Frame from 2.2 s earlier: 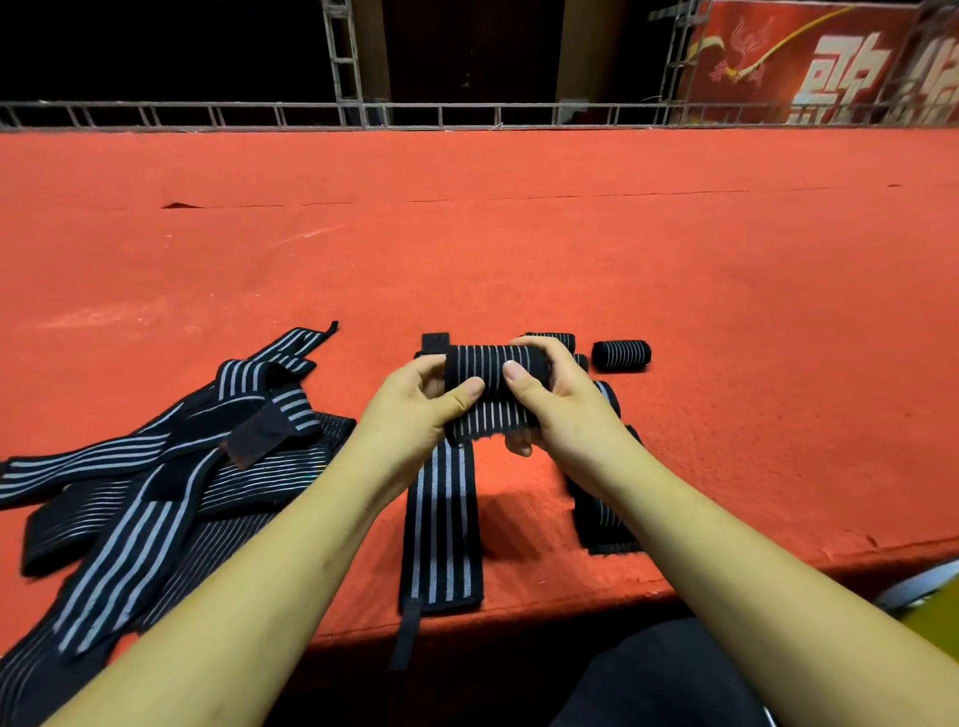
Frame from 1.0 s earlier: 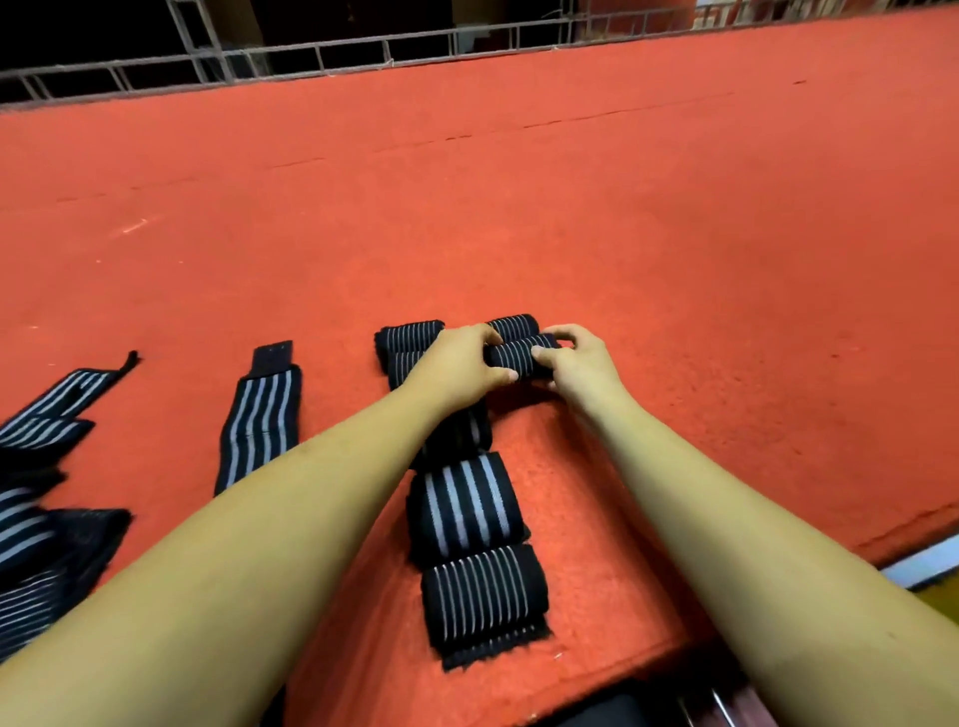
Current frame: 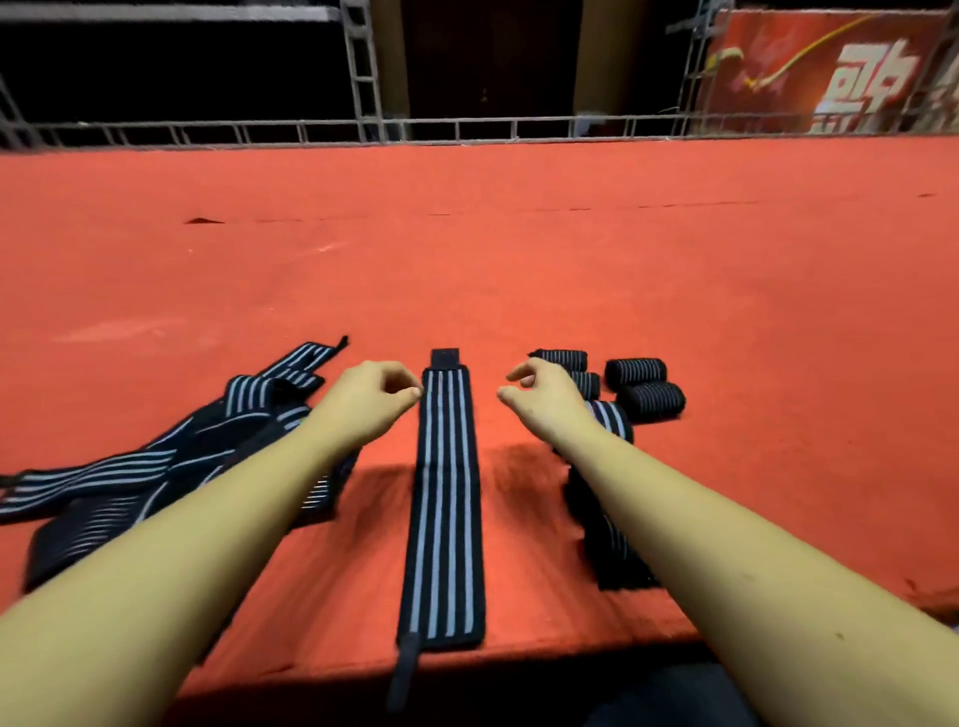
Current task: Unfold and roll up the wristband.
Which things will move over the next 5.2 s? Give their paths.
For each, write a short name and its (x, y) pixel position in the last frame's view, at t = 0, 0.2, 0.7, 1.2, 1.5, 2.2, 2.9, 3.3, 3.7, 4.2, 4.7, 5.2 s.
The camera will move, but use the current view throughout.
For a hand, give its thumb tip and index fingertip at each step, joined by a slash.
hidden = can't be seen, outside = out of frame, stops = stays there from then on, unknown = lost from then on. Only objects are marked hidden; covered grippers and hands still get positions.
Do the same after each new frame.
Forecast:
black pinstriped wristband: (315, 495) (315, 495) (246, 489) (226, 453) (342, 449) (367, 433) (359, 449) (317, 461) (362, 465) (485, 426) (495, 455) (500, 470)
left hand: (416, 391)/(422, 394) (342, 434)/(341, 418) (288, 473)/(302, 454) (279, 456)/(288, 429) (323, 462)/(297, 391) (387, 399)/(385, 401) (369, 385)/(333, 371) (406, 373)/(409, 386) (422, 371)/(437, 373) (520, 467)/(535, 444) (523, 524)/(481, 507) (525, 532)/(481, 518)
right hand: (501, 390)/(507, 380) (408, 434)/(414, 429) (313, 492)/(332, 489) (338, 438)/(353, 430) (426, 369)/(421, 367) (446, 374)/(440, 417) (429, 401)/(420, 381) (423, 372)/(441, 371) (447, 370)/(448, 378) (518, 267)/(514, 279) (508, 348)/(505, 351) (489, 397)/(497, 368)

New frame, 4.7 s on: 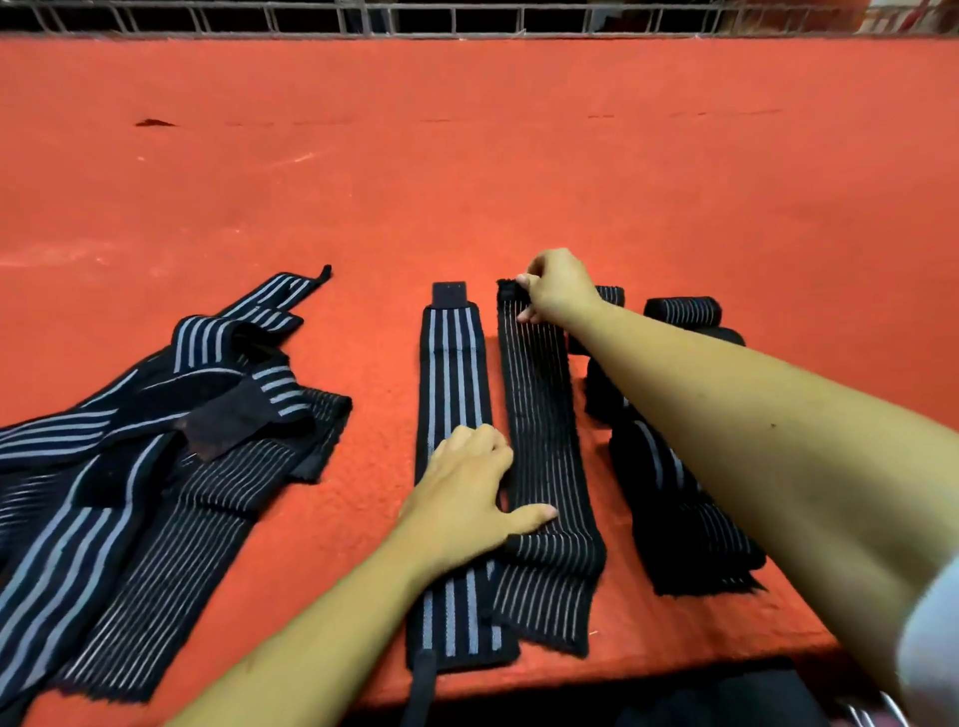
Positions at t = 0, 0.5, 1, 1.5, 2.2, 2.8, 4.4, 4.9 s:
black pinstriped wristband: (544, 450) (548, 468) (483, 551) stops
black pinstriped wristband with velcro patch: (210, 510) (210, 510) (210, 510) (232, 485) (223, 513) (273, 446) (437, 463) (553, 427)
left hand: (556, 509)/(502, 485) (560, 519)/(503, 499) (391, 426)/(384, 422) (249, 479)/(201, 463) (199, 443)/(215, 453) (243, 370)/(278, 367) (410, 597)/(430, 564) (572, 518)/(551, 502)
right hand: (530, 283)/(526, 287) (505, 343)/(513, 308) (449, 384)/(463, 367) (275, 477)/(300, 473) (292, 436)/(289, 442) (337, 374)/(321, 377) (552, 188)/(562, 188) (593, 193)/(602, 191)

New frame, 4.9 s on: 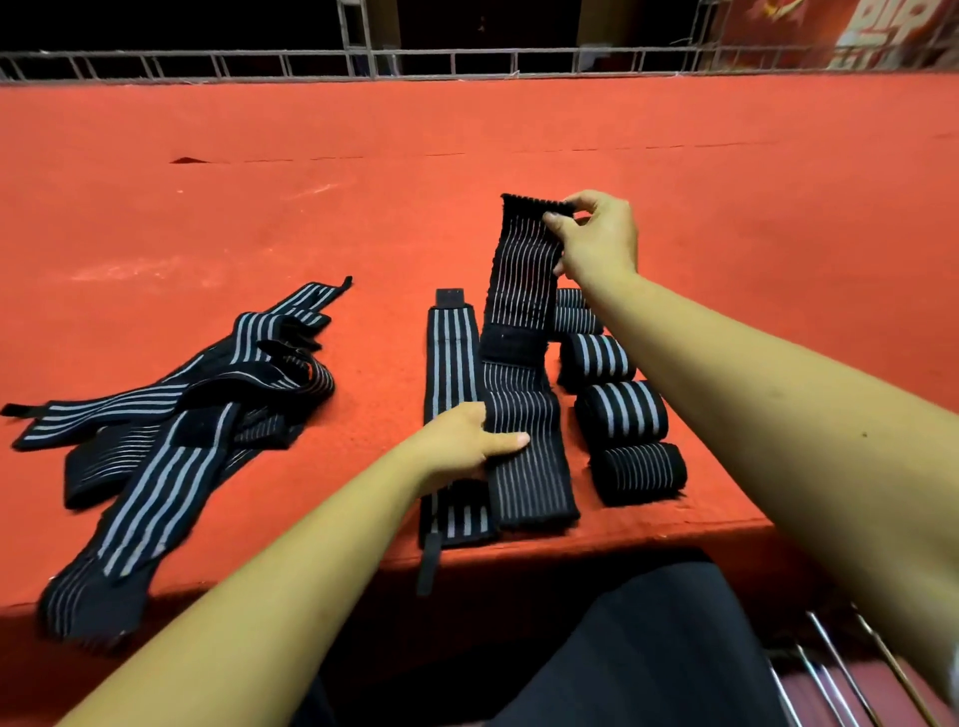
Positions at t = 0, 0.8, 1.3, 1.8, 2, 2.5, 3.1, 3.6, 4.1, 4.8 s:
black pinstriped wristband: (467, 406) (467, 406) (467, 406) (517, 344) (533, 357) (537, 379) (539, 374) (539, 365) (539, 359) (540, 338)
black pinstriped wristband with velcro patch: (518, 367) (525, 388) (527, 410) (523, 367) (531, 377) (534, 378) (535, 367) (534, 363) (537, 360) (538, 342)
left hand: (536, 437)/(524, 435) (538, 474)/(511, 368) (537, 478)/(525, 402) (537, 476)/(525, 402) (512, 390)/(504, 388) (501, 336)/(509, 344) (500, 334)/(505, 312) (498, 323)/(514, 316) (504, 318)/(520, 323) (512, 311)/(513, 286)
right hand: (548, 213)/(553, 211) (527, 264)/(531, 269) (522, 311)/(516, 310) (517, 230)/(524, 233) (534, 267)/(533, 256) (531, 336)/(526, 325) (544, 329)/(536, 312) (542, 340)/(540, 321) (550, 343)/(545, 316) (545, 337)/(542, 306)

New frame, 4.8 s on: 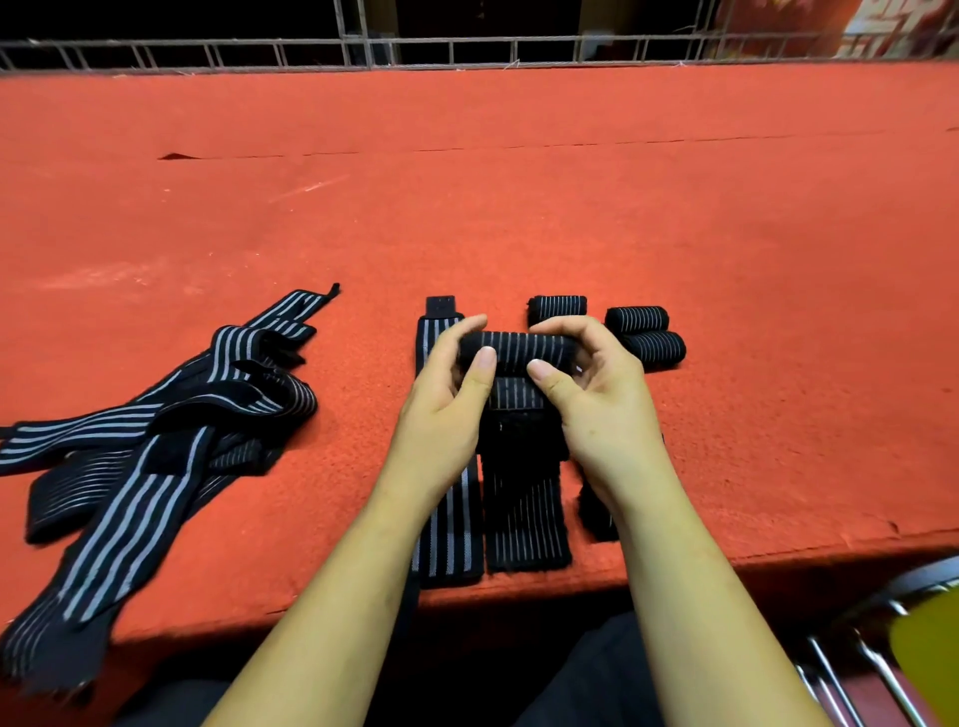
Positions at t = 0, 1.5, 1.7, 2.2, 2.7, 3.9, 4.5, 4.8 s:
black pinstriped wristband: (518, 393) (511, 379) (515, 363) (507, 360) (505, 369) (656, 361) (685, 374) (680, 389)
black pinstriped wristband with velcro patch: (518, 390) (511, 375) (515, 361) (507, 356) (504, 367) (654, 361) (683, 374) (680, 390)
left hand: (494, 346)/(497, 314) (484, 347)/(477, 269) (496, 346)/(490, 301) (496, 350)/(498, 300) (492, 322)/(500, 327) (654, 365)/(664, 334) (673, 393)/(682, 362) (668, 394)/(670, 363)
right hand: (531, 370)/(528, 337) (517, 345)/(514, 314) (532, 355)/(533, 314) (534, 322)/(518, 313) (525, 380)/(523, 340) (686, 344)/(672, 328) (701, 376)/(709, 357) (691, 388)/(691, 373)

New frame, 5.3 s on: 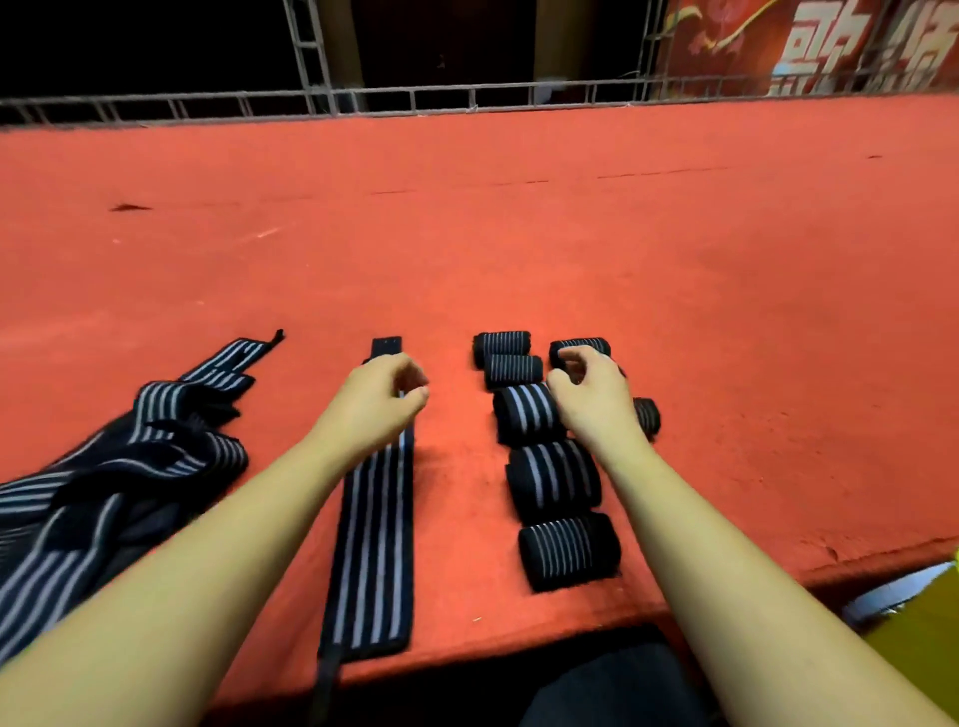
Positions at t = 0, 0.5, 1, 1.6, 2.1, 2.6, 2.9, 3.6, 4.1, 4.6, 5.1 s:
black wristband with wide grey stripes: (112, 477) (112, 477) (129, 473) (227, 456) (266, 517) (264, 462) (271, 443) (315, 437) (302, 461) (267, 503) (203, 525)
left hand: (420, 392)/(424, 389) (177, 502)/(156, 477) (170, 509)/(142, 478) (140, 512)/(148, 470) (254, 492)/(277, 473) (215, 492)/(203, 502) (223, 481)/(209, 476) (323, 517)/(341, 479) (286, 513)/(260, 477) (260, 394)/(319, 415) (272, 433)/(272, 418)
right hand: (550, 376)/(551, 359) (239, 481)/(285, 457) (251, 450)/(240, 463) (328, 398)/(306, 394) (303, 382)/(301, 389) (398, 320)/(400, 326) (431, 288)/(432, 303) (396, 292)/(380, 291) (353, 310)/(360, 306) (250, 310)/(240, 320) (300, 359)/(286, 361)

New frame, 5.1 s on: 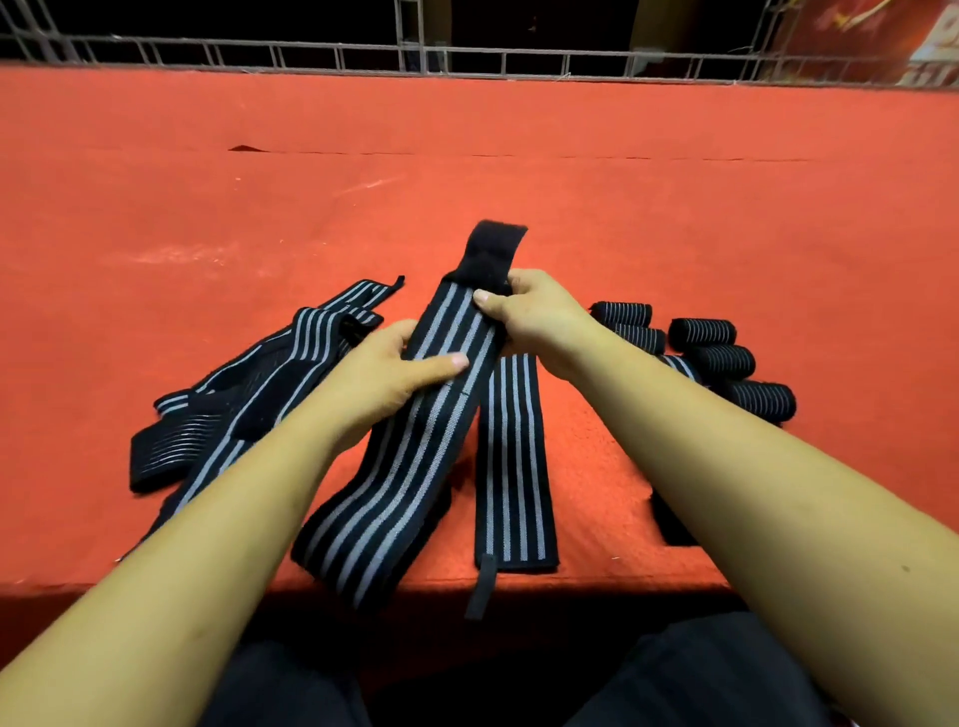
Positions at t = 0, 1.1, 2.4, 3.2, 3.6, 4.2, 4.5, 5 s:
black wristband with wide grey stripes: (420, 427) (422, 412) (424, 521) stops
black wristband with wide grey stripes: (262, 412) (262, 412) (271, 395) (346, 400) (369, 437) (445, 406) (452, 407) (507, 383)
black pinstriped wristband: (132, 577) (132, 577) (132, 577) (132, 577) (132, 577) (246, 434) (264, 452) (273, 452)
left hand: (466, 359)/(456, 347) (428, 445)/(420, 436) (339, 420)/(317, 408) (377, 436)/(343, 358) (386, 463)/(356, 399) (349, 491)/(331, 517) (322, 515)/(332, 537) (229, 450)/(228, 445)
right hand: (481, 297)/(464, 298) (437, 357)/(448, 339) (439, 421)/(438, 390) (402, 353)/(396, 392) (341, 398)/(337, 419) (476, 345)/(468, 349) (478, 339)/(476, 339) (533, 312)/(512, 322)

